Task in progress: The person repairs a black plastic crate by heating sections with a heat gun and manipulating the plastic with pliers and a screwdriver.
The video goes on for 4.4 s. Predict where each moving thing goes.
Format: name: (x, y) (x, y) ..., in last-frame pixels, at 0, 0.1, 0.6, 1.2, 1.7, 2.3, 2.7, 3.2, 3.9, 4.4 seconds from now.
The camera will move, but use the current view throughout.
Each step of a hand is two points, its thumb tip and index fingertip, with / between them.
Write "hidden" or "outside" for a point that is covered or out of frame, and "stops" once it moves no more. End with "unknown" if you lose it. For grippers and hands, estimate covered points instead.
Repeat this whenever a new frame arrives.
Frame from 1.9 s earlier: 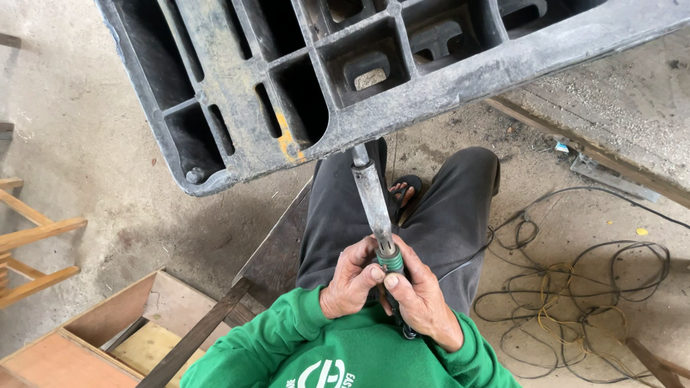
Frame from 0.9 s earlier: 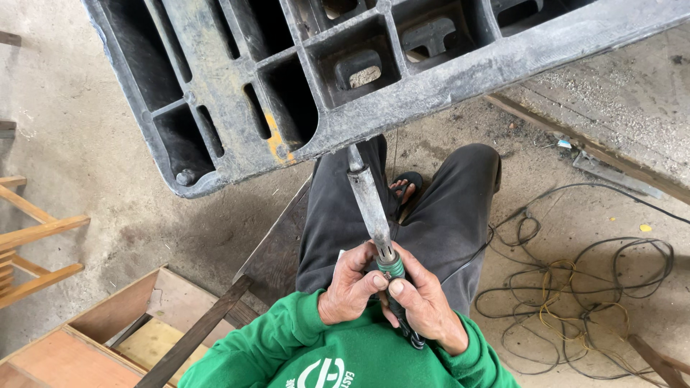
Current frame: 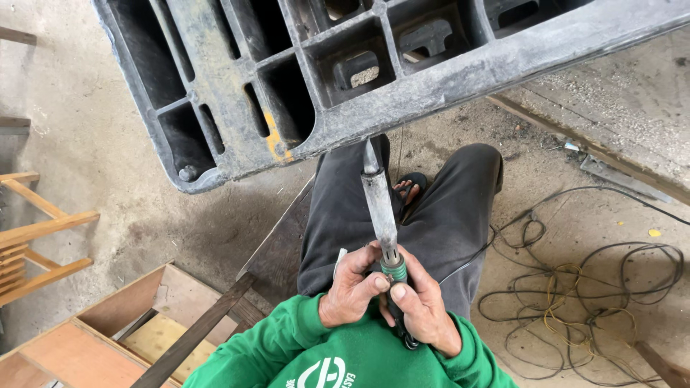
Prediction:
large soldering iron with green and black handle: (387, 242) (386, 245) (368, 245) (395, 238) (442, 220) (469, 196) (470, 207) (460, 225) (451, 223) (451, 226)
left hand: (383, 280)/(396, 259) (384, 282)/(397, 265) (362, 277)/(378, 252) (395, 269)/(407, 254) (444, 253)/(449, 218) (480, 225)/(497, 190) (481, 240)/(492, 206) (470, 262)/(483, 225) (458, 258)/(472, 225) (448, 264)/(462, 235)
right hand: (397, 284)/(384, 244) (399, 289)/(386, 249) (374, 285)/(367, 244) (408, 274)/(395, 235) (469, 260)/(448, 219) (510, 207)/(460, 206) (511, 220)/(461, 222) (498, 249)/(454, 244) (481, 251)/(446, 245) (468, 296)/(475, 211)

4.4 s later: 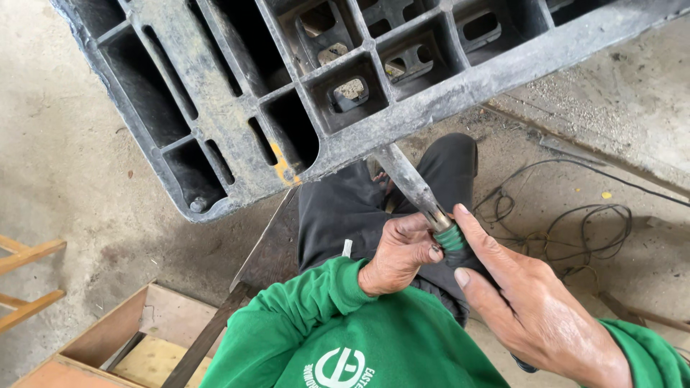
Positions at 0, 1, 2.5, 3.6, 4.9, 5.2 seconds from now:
large soldering iron with green and black handle: (439, 220) (399, 237) (401, 219) (386, 227) stops
left hand: (438, 254)/(447, 225) (398, 275)/(414, 239) (297, 175)/(301, 167) (298, 177)/(297, 167) (303, 173)/(295, 164) (304, 174)/(294, 163)
right hand: (463, 283)/(461, 206) (412, 296)/(391, 253) (412, 252)/(399, 237) (391, 256)/(391, 237) stops

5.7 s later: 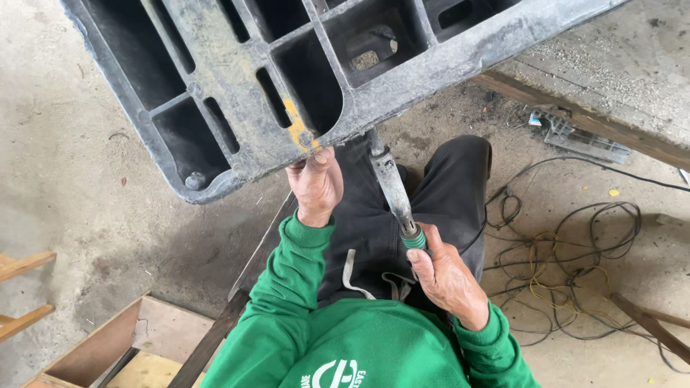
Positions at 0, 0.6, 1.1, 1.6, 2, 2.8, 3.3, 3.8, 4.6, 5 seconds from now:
left hand: (322, 157)/(312, 143) (329, 151)/(318, 139) (325, 150)/(311, 143) (330, 150)/(308, 135) (333, 149)/(314, 137) (334, 150)/(323, 137) (328, 156)/(320, 136) (382, 231)/(405, 222) (414, 262)/(437, 236) (414, 262)/(442, 235)
right hand: (410, 249)/(410, 226) (417, 246)/(414, 224) (420, 247)/(416, 225) (417, 250)/(415, 229) (408, 248)/(411, 227) (404, 247)/(407, 228) (411, 251)/(417, 227) (416, 259)/(427, 233) (415, 261)/(433, 240) (416, 258)/(435, 238)

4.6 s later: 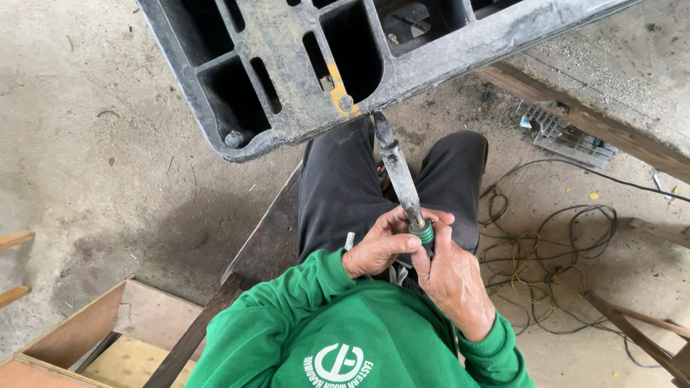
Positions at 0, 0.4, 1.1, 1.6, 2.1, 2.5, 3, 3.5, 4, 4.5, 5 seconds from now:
large soldering iron with green and black handle: (414, 212) (414, 212) (415, 212) (406, 203) (400, 214) (399, 217) (398, 220) (411, 210) (419, 209) (421, 218) (402, 225)
left hand: (416, 242)/(437, 219) (416, 241)/(442, 218) (418, 247)/(437, 236) (415, 226)/(418, 213) (410, 241)/(422, 229) (408, 245)/(420, 234) (407, 248)/(419, 238) (426, 240)/(429, 221) (433, 233)/(442, 222) (433, 242)/(446, 232) (409, 250)/(421, 245)
right hand: (415, 244)/(433, 225) (416, 241)/(434, 223) (446, 258)/(412, 247) (423, 250)/(407, 230) (406, 264)/(399, 236) (402, 269)/(398, 242) (399, 270)/(398, 243) (430, 254)/(408, 235) (442, 247)/(417, 239) (437, 261)/(420, 246) (408, 270)/(403, 252)

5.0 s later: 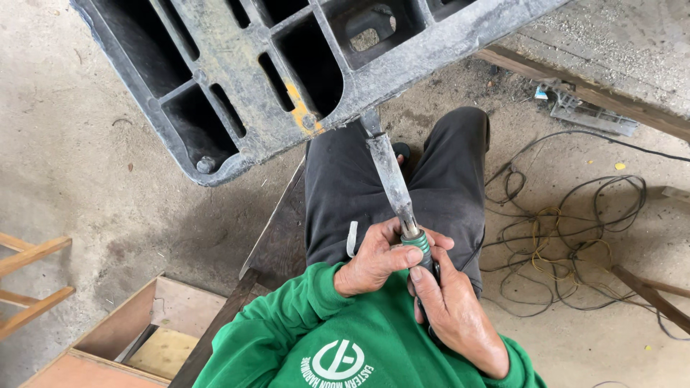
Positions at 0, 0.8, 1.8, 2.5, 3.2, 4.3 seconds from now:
large soldering iron with green and black handle: (409, 224) (415, 219) (412, 222) (418, 209) (410, 223) (411, 212)
left hand: (416, 251)/(429, 243) (418, 249)/(437, 236) (415, 249)/(436, 240) (421, 232)/(436, 218) (417, 254)/(427, 241) (420, 243)/(427, 225)
right hand: (416, 270)/(412, 250) (422, 268)/(427, 244) (417, 266)/(429, 242) (424, 251)/(432, 231) (417, 271)/(410, 251) (421, 256)/(414, 239)

